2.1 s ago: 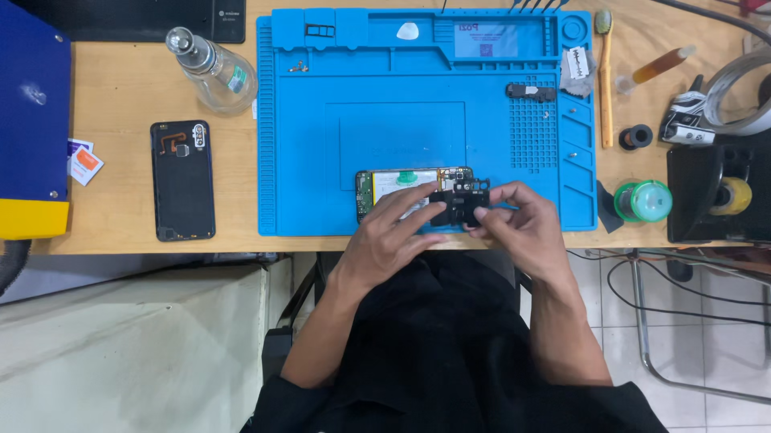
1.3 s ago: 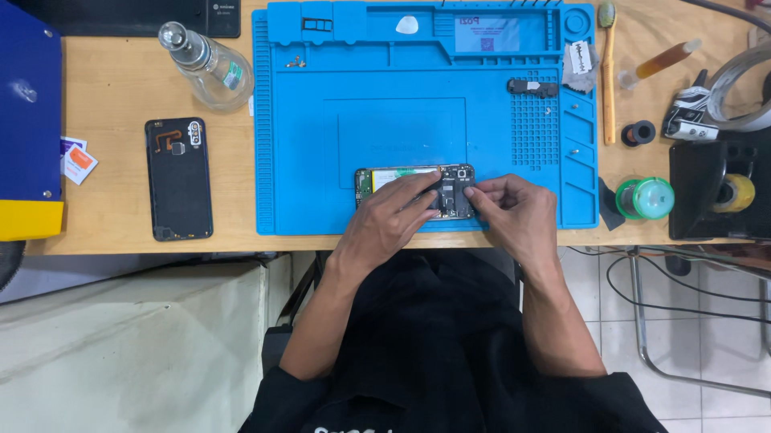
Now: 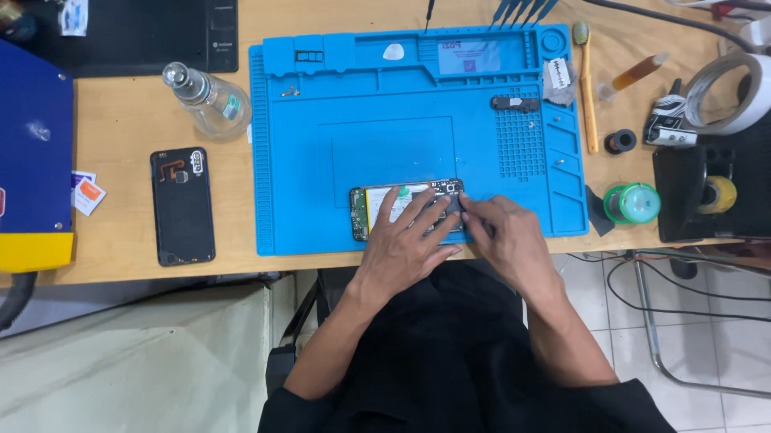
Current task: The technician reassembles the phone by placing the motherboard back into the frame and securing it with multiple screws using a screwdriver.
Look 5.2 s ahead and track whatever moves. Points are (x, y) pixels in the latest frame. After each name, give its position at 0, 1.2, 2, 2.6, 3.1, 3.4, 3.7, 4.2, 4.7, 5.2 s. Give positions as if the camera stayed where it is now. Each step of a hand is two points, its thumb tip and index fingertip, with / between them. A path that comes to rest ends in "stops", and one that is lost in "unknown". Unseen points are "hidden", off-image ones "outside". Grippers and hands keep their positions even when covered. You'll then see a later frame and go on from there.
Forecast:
silver precision screwdriver: hidden (519, 7) (639, 157) (622, 139) (620, 137) (558, 179) (519, 207) (511, 215) (516, 212) (529, 208)
left hand: (460, 246)/(456, 214) (473, 251)/(461, 212) (473, 256)/(462, 214) (474, 255)/(459, 216) (473, 255)/(454, 220) (457, 238)/(438, 211) (450, 229)/(433, 200) (444, 224)/(444, 216) (443, 223)/(445, 218) (461, 225)/(456, 222)
right hand: (467, 216)/(461, 204) outside (608, 138)/(680, 149) (609, 132)/(653, 146) (603, 132)/(651, 144) (538, 174)/(601, 168) (496, 208)/(558, 186) (486, 218)/(545, 194) (496, 212)/(558, 193) (505, 206)/(573, 189)

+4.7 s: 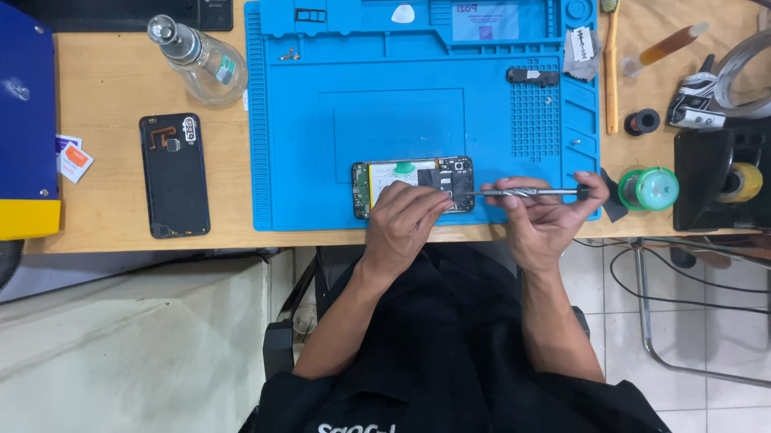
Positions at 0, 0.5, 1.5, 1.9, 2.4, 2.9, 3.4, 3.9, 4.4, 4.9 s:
silver precision screwdriver: (528, 192) (541, 189) (534, 189) (534, 188) (497, 177) (499, 166) (500, 160) (500, 161) (514, 161) (652, 179)
left hand: (449, 202)/(451, 196) (468, 204)/(462, 201) (472, 199)/(463, 198) (471, 199)/(462, 197) (472, 198)/(464, 196) (468, 195)/(463, 194) (470, 195)/(465, 193) (469, 197)/(465, 194) (469, 197)/(463, 194) (546, 146)/(543, 133)
right hand: (506, 192)/(574, 173) (515, 186)/(591, 170) (507, 188)/(578, 169) (507, 187)/(574, 167) (479, 179)/(504, 150) (477, 170)/(498, 131) (480, 168)/(504, 124) (482, 171)/(505, 128) (493, 172)/(549, 121) (643, 162)/(718, 188)

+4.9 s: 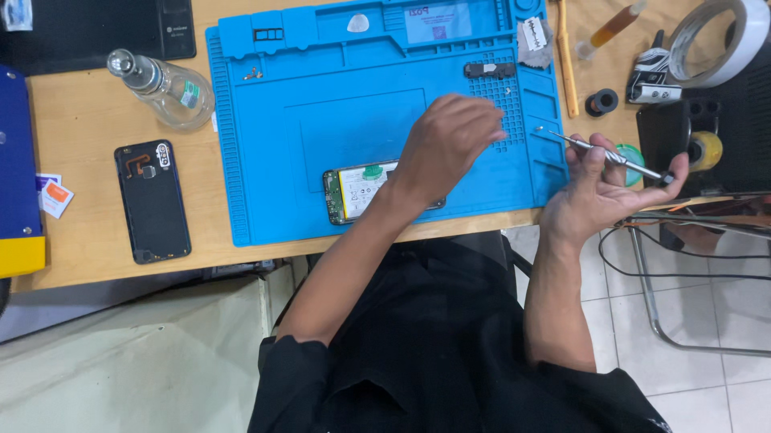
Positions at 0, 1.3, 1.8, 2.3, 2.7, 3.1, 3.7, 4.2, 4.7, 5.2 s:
silver precision screwdriver: (612, 158) (601, 101) (602, 108) (513, 157) (473, 172) (472, 173) (473, 173) (472, 175) (510, 174) (508, 194)
left hand: (504, 136)/(499, 124) (540, 69)/(547, 66) (533, 57)/(539, 56) (423, 151)/(424, 124) (414, 194)/(408, 170) (408, 185)/(409, 177) (404, 182)/(405, 178) (404, 183)/(404, 179) (397, 181)/(398, 176) (406, 217)/(407, 212)
right hand: (600, 142)/(677, 160) (588, 94)/(623, 110) (590, 97)/(629, 119) (510, 160)/(561, 156) (464, 176)/(515, 166) (462, 178)/(515, 168) (465, 177)/(518, 169) (464, 178)/(517, 169) (497, 173)/(555, 154) (491, 190)/(544, 173)

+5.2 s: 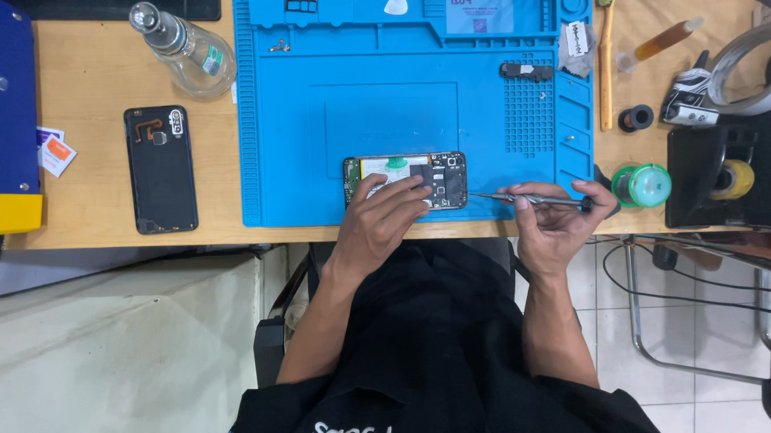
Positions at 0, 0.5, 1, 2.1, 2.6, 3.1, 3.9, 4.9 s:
silver precision screwdriver: (536, 200) (532, 200) (531, 200) (481, 191) stops
right hand: (518, 194)/(578, 182) (513, 195)/(569, 185) (511, 197)/(565, 189) (477, 208)/(472, 171) (478, 205)/(471, 162) (473, 204)/(472, 158) (465, 199)/(475, 138) (474, 203)/(462, 149)

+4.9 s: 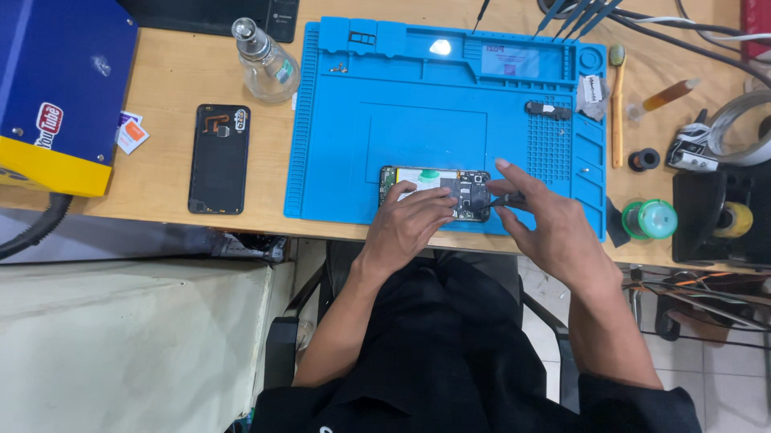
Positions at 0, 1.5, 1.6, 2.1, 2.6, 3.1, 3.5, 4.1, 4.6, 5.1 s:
silver precision screwdriver: (507, 200) (524, 190) (540, 192) (514, 209) (510, 210) (510, 211) (517, 208) (542, 175) stops
right hand: (499, 213)/(494, 161) (506, 205)/(543, 150) (514, 203)/(580, 153) (483, 218)/(552, 177) (482, 219)/(546, 179) (483, 218)/(546, 181) (490, 213)/(564, 179) (520, 171)/(600, 153) (527, 172)/(606, 158) (525, 175)/(601, 159)

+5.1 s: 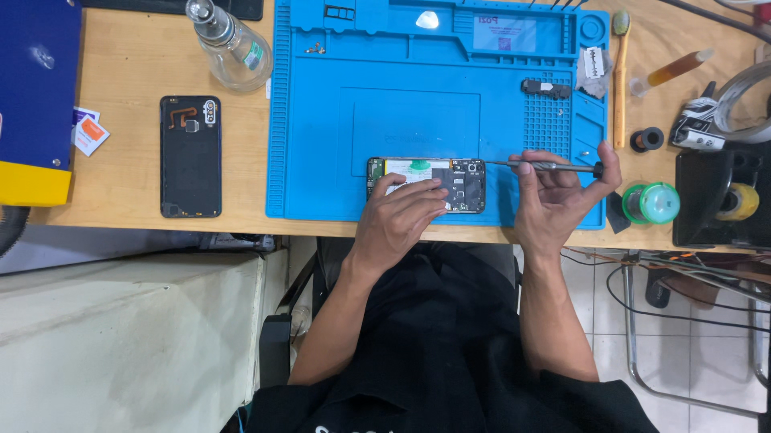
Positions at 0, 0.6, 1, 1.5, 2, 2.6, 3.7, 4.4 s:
silver precision screwdriver: (546, 166) (542, 162) (510, 152) (526, 145) stops
right hand: (523, 161)/(607, 144) (516, 161)/(585, 134) (496, 158)/(512, 118) (503, 152)/(549, 107) (502, 151)/(545, 107) (506, 155)/(538, 113) (500, 152)/(544, 107) (493, 154)/(534, 108)

